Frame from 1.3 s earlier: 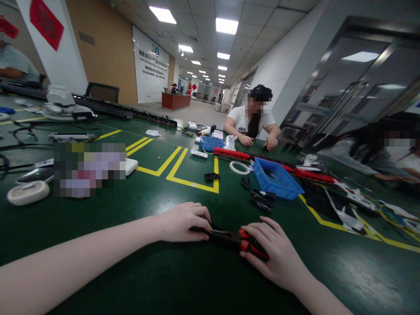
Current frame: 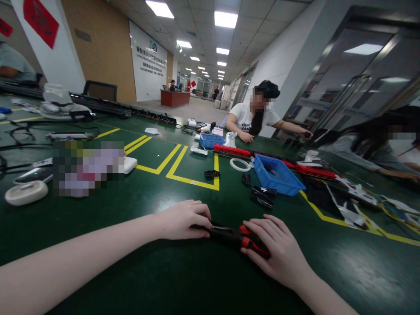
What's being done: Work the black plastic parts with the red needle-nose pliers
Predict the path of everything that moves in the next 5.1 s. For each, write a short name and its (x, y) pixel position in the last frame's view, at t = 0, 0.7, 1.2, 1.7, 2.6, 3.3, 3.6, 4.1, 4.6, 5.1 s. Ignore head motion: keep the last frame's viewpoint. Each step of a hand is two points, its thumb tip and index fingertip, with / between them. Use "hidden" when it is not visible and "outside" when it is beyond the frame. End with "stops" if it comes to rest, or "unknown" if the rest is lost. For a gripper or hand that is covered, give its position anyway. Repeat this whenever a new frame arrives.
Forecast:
red-handled needle-nose pliers: (241, 237) (243, 237) (241, 240) (242, 239) (239, 239) (239, 236) (236, 236) (238, 234) (229, 211) (221, 208)
black plastic part: (208, 228) (211, 227) (209, 228) (209, 226) (207, 229) (201, 228) (200, 226) (202, 230) (203, 228) (199, 218)
right hand: (246, 245)/(243, 223) (247, 245)/(245, 227) (245, 247)/(243, 228) (245, 248)/(242, 228) (244, 243)/(242, 224) (242, 240)/(244, 222) (241, 242)/(243, 223) (242, 240)/(242, 222) (238, 213)/(227, 202) (230, 209)/(219, 198)

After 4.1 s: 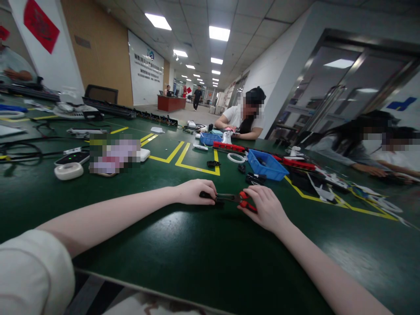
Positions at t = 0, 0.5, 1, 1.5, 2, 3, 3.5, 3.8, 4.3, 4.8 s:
red-handled needle-nose pliers: (239, 199) (231, 186) (224, 186) stops
black plastic part: (211, 198) (212, 196) (208, 191) (207, 190) (209, 190) (209, 190) (207, 186) stops
left hand: (213, 203)/(214, 202) (214, 203)/(220, 199) (212, 199)/(218, 196) (211, 199)/(213, 196) (210, 198)/(213, 195) (212, 198)/(215, 195) (213, 193)/(213, 191) (212, 191)/(213, 190) (212, 193)/(211, 190) (211, 196)/(211, 191)
right hand: (242, 204)/(242, 190) (238, 188)/(229, 179) (231, 186)/(222, 177) (228, 187)/(220, 180) (229, 186)/(222, 182) (228, 186)/(221, 180) (228, 186)/(222, 180) (228, 187)/(223, 183) (227, 187)/(222, 183) (228, 186)/(221, 180)

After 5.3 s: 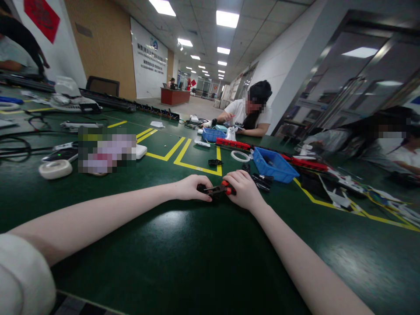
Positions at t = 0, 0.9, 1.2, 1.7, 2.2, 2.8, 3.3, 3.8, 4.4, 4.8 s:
left hand: (211, 201)/(210, 195) (213, 193)/(209, 190) (213, 194)/(212, 185) (213, 202)/(216, 191) (216, 202)/(208, 195) (216, 203)/(210, 195) (215, 201)/(210, 193) stops

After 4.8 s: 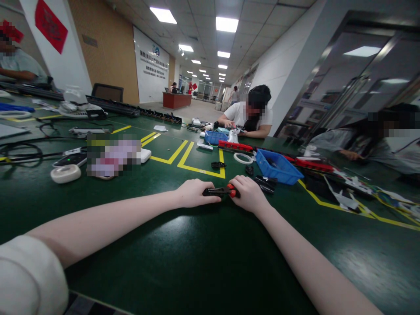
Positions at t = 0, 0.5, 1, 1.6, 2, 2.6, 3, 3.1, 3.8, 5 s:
red-handled needle-nose pliers: (230, 191) (232, 185) (231, 185) (237, 184) stops
black plastic part: (211, 192) (211, 193) (211, 197) (211, 188) (211, 189) (211, 194) (212, 198) (212, 198) (211, 200) (210, 203)
left hand: (221, 199)/(211, 195) (220, 200)/(214, 193) (217, 206)/(217, 195) (219, 196)/(216, 187) (218, 197)/(217, 187) (219, 199)/(217, 190) (220, 207)/(218, 196) (220, 207)/(218, 196) (221, 215)/(215, 202) (217, 213)/(211, 204)
right hand: (234, 192)/(230, 187) (234, 188)/(230, 181) (226, 187)/(232, 185) (226, 195)/(217, 190) (225, 194)/(219, 190) (224, 190)/(223, 193) (225, 190)/(222, 195) (225, 189)/(222, 194) (218, 192)/(217, 198) (216, 200)/(215, 206)

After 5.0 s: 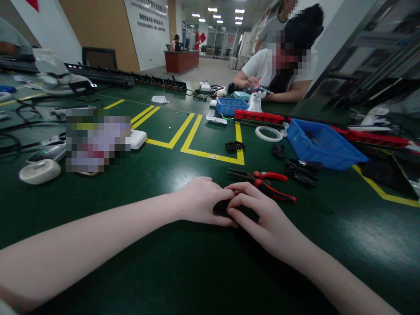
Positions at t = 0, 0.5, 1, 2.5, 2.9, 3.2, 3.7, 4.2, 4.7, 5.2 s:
red-handled needle-nose pliers: (261, 180) (261, 180) (261, 180) (264, 190) (280, 199) (290, 197) (282, 216) (279, 215) (276, 216) (274, 216)
black plastic part: (224, 208) (224, 209) (225, 205) (228, 194) (230, 195) (228, 197) (229, 198) (228, 199) stops
left hand: (234, 222)/(225, 207) (232, 220)/(227, 207) (231, 217)/(229, 203) (238, 202)/(244, 187) (235, 201)/(247, 182) (234, 203)/(244, 188) (231, 203)/(245, 188) (235, 210)/(243, 191) (235, 212)/(244, 193) (235, 214)/(244, 195)
right hand: (233, 208)/(232, 217) (232, 209)/(230, 217) (235, 208)/(231, 215) (268, 198)/(270, 186) (289, 213)/(292, 192) (295, 209)/(301, 191) (294, 220)/(298, 201) (291, 223)/(289, 203) (284, 224)/(283, 204) (280, 225)/(278, 202)

